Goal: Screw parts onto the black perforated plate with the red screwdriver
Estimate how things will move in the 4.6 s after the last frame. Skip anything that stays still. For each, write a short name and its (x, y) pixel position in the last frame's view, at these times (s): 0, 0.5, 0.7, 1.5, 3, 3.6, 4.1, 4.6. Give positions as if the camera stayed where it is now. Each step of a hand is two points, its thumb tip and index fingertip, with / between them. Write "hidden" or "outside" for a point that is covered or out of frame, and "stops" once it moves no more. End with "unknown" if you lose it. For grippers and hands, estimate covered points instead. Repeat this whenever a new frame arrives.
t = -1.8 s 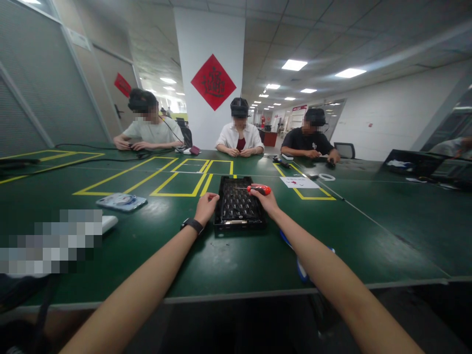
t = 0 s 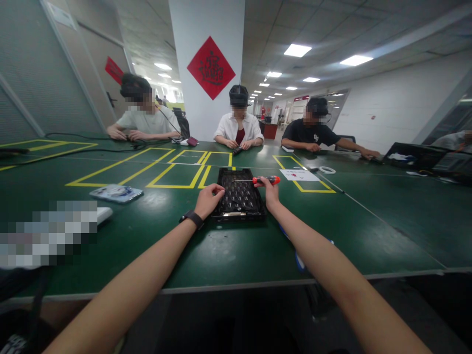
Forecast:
left hand: (223, 191)/(225, 191) (231, 195)/(229, 190) (230, 195)/(229, 189) (227, 194)/(228, 188) (239, 199)/(246, 209) (241, 200)/(244, 212) (241, 201)/(244, 211) (254, 202)/(249, 203)

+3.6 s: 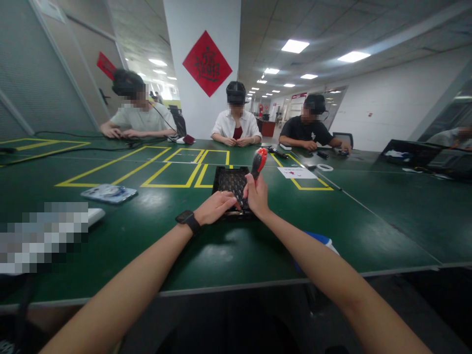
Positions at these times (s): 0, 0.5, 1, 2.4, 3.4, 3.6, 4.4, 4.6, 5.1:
left hand: (236, 199)/(241, 211) (237, 200)/(240, 211) (250, 201)/(245, 202) stops

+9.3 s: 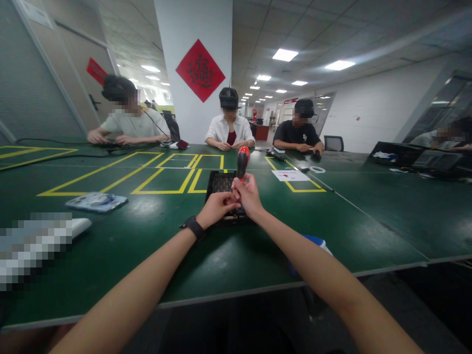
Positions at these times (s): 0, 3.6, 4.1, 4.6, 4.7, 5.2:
red and black screwdriver: (240, 176) (252, 172) (254, 171) (250, 173) (250, 173) (237, 177)
right hand: (237, 179)/(242, 178) (254, 174)/(249, 173) (255, 174)/(250, 174) (250, 177)/(245, 176) (250, 177)/(246, 176) (242, 181)/(238, 176)

